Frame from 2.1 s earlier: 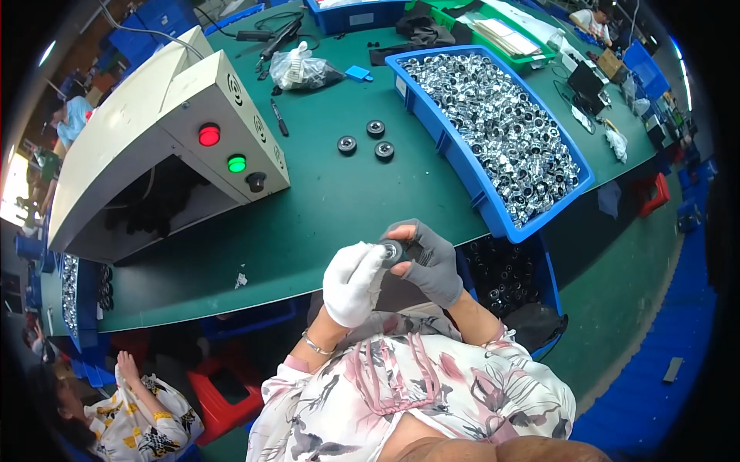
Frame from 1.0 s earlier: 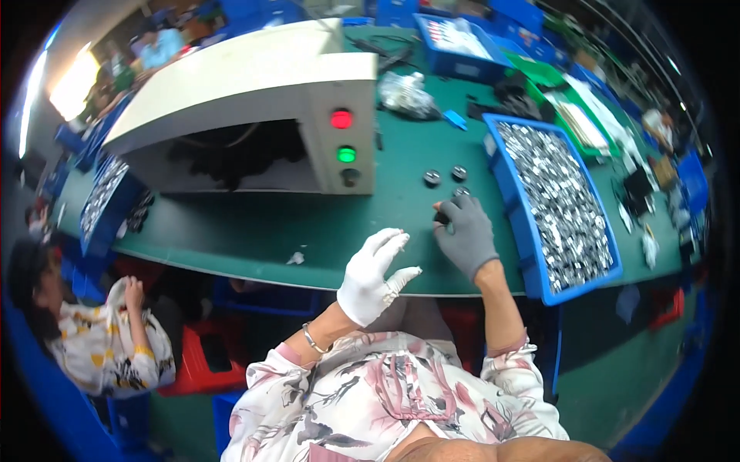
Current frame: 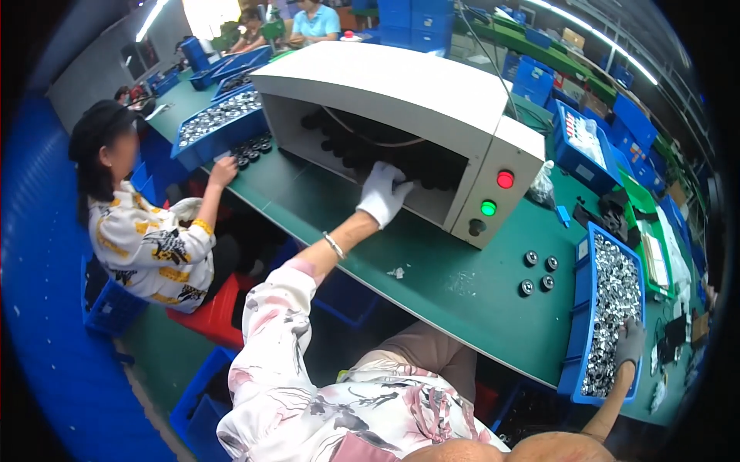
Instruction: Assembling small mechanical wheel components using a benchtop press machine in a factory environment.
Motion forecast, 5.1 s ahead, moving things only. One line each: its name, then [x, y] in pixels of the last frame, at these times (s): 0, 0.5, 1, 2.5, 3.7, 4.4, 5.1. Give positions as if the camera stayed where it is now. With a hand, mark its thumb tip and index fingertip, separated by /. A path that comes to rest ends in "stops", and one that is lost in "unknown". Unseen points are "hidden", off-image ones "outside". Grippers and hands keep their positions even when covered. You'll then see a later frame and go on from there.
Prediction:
black rubber tire: hidden [450, 267] [504, 305] [510, 324] [504, 324] [505, 324] [514, 316]
left hand: [409, 186]/[402, 179] [437, 259]/[457, 264] [497, 302]/[504, 301] [499, 333]/[504, 327] [500, 337]/[513, 310] [498, 329]/[504, 316] [508, 313]/[515, 317]
right hand: [626, 327]/[628, 323] [623, 328]/[626, 327] [522, 330]/[522, 318] [511, 334]/[510, 337] [522, 342]/[524, 333] [512, 336]/[510, 328] [524, 333]/[529, 311]

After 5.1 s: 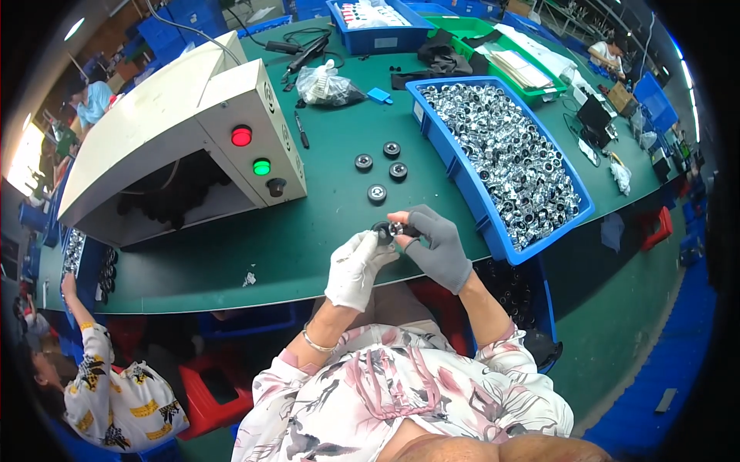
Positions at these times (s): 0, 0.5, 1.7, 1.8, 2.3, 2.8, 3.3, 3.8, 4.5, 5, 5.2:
black rubber tire: [382, 232] [381, 237] [376, 242] [374, 243] [372, 247] [383, 246] [382, 245] [375, 257] [381, 249] [376, 244] [369, 243]
chrome wheel hub: [395, 229] hidden hidden [377, 247] hidden hidden hidden hidden hidden hidden hidden
left hand: [372, 235]/[385, 232] [386, 239]/[384, 235] [376, 253]/[370, 237] [383, 257]/[374, 242] [379, 254]/[375, 240] [389, 260]/[376, 236] [387, 256]/[383, 239] [383, 266]/[379, 248] [383, 257]/[379, 240] [378, 252]/[377, 240] [374, 247]/[368, 238]
right hand: [404, 241]/[391, 219] [400, 253]/[394, 223] [383, 252]/[384, 230] [384, 253]/[383, 231] [383, 261]/[381, 243] [391, 258]/[386, 243] [386, 260]/[386, 235] [389, 265]/[382, 247] [396, 257]/[386, 239] [390, 253]/[377, 234] [388, 255]/[374, 233]

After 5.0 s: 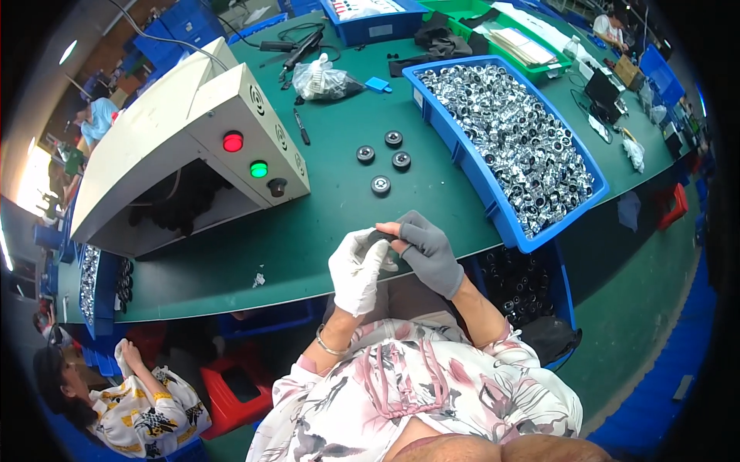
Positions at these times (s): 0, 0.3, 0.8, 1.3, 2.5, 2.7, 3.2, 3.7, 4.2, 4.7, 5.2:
black rubber tire: [382, 237] [375, 236] [386, 229] [386, 236] [411, 222] [410, 220] [423, 188] stops
chrome wheel hub: hidden hidden [388, 233] [386, 236] [411, 222] [410, 219] [423, 187] stops
black rubber tire: hidden hidden hidden hidden hidden hidden hidden hidden hidden [355, 246] [395, 247]
chrome wheel hub: hidden hidden hidden hidden hidden hidden hidden hidden hidden [502, 146] [437, 234]
left hand: [384, 244]/[382, 233] [380, 239]/[374, 230] [376, 235]/[380, 223] [375, 240]/[372, 218] [361, 246]/[374, 238] [349, 248]/[361, 239] [219, 203]/[218, 194] [226, 188]/[224, 181] [214, 203]/[218, 199] [332, 248]/[352, 241] [385, 250]/[396, 245]
right hand: [396, 245]/[381, 227] [395, 247]/[378, 226] [400, 231]/[389, 222] [397, 233]/[385, 226] [434, 214]/[400, 204] [430, 210]/[400, 205] [432, 197]/[437, 170] [524, 457]/[502, 442] [570, 284]/[547, 264] [500, 151]/[501, 142] [434, 246]/[432, 229]

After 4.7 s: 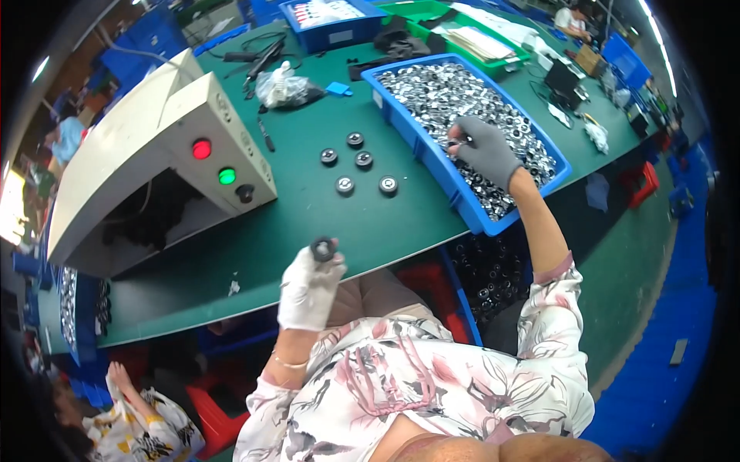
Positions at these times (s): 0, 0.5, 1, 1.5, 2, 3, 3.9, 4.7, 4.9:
black rubber tire: [323, 248] [362, 246] [361, 236] [360, 239] [360, 233] [345, 223] [352, 232] [350, 253] [340, 256]
chrome wheel hub: [459, 140] [401, 230] [375, 244] [379, 244] [378, 236] [375, 220] hidden hidden hidden
left hand: [301, 252]/[319, 244] [352, 249]/[363, 244] [352, 242]/[350, 227] [359, 246]/[354, 225] [359, 241]/[349, 225] [337, 230]/[337, 221] [355, 237]/[356, 227] [364, 262]/[346, 246] [349, 261]/[336, 253]
right hand: [457, 145]/[459, 136] [400, 241]/[396, 225] [369, 254]/[369, 245] [370, 252]/[373, 246] [373, 234]/[361, 239] [386, 217]/[366, 209] [371, 246]/[364, 229] [360, 264]/[356, 244] [347, 268]/[350, 247]

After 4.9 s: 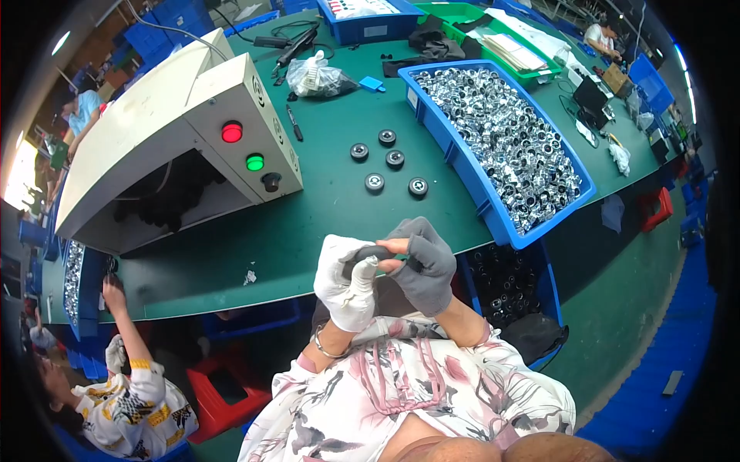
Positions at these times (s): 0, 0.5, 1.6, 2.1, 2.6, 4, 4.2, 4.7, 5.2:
black rubber tire: [371, 254] [361, 236] [370, 236] [363, 240] [373, 233] [368, 235] [374, 240] [380, 245] [382, 241]
left hand: [380, 260]/[367, 250] [356, 235]/[360, 231] [373, 245]/[365, 232] [372, 246]/[362, 236] [376, 244]/[371, 230] [372, 244]/[363, 223] [372, 243]/[366, 224] [369, 242]/[385, 229] [368, 242]/[381, 236]
right hand: [377, 267]/[382, 246] [369, 249]/[370, 232] [388, 245]/[377, 226] [387, 249]/[374, 231] [388, 237]/[378, 222] [385, 249]/[375, 225] [383, 252]/[378, 223] stops

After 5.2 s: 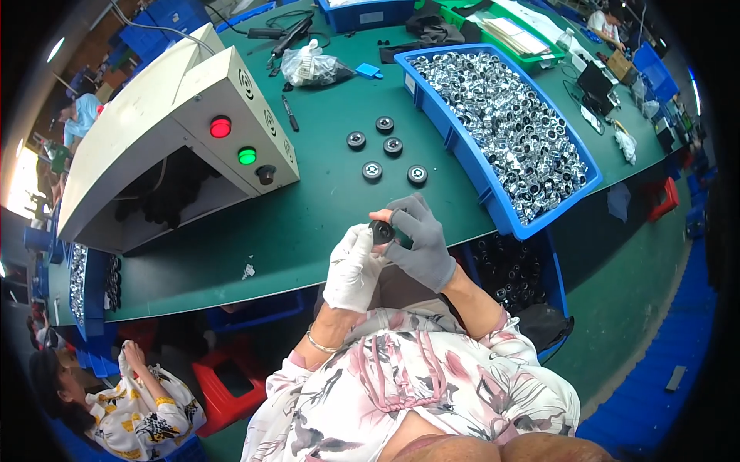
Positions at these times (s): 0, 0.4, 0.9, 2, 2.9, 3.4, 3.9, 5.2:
black rubber tire: [382, 231] [383, 230] [385, 224] [386, 234] [390, 203] [393, 186] stops
chrome wheel hub: [384, 231] [386, 230] [385, 227] [389, 233] [397, 200] [401, 182] [401, 182] hidden
black rubber tire: hidden hidden hidden hidden hidden hidden [223, 208] [332, 246]
left hand: [365, 232]/[378, 226] [367, 232]/[379, 227] [374, 229]/[382, 219] [376, 231]/[382, 224] [228, 170]/[219, 160] [226, 181]/[220, 177] [224, 214]/[227, 211] [316, 253]/[336, 238]
right hand: [379, 247]/[376, 216] [386, 244]/[377, 212] [390, 238]/[390, 216] [386, 244]/[386, 217] [403, 201]/[393, 188] [432, 179]/[412, 164] [421, 169]/[420, 155] [393, 185]/[401, 170]

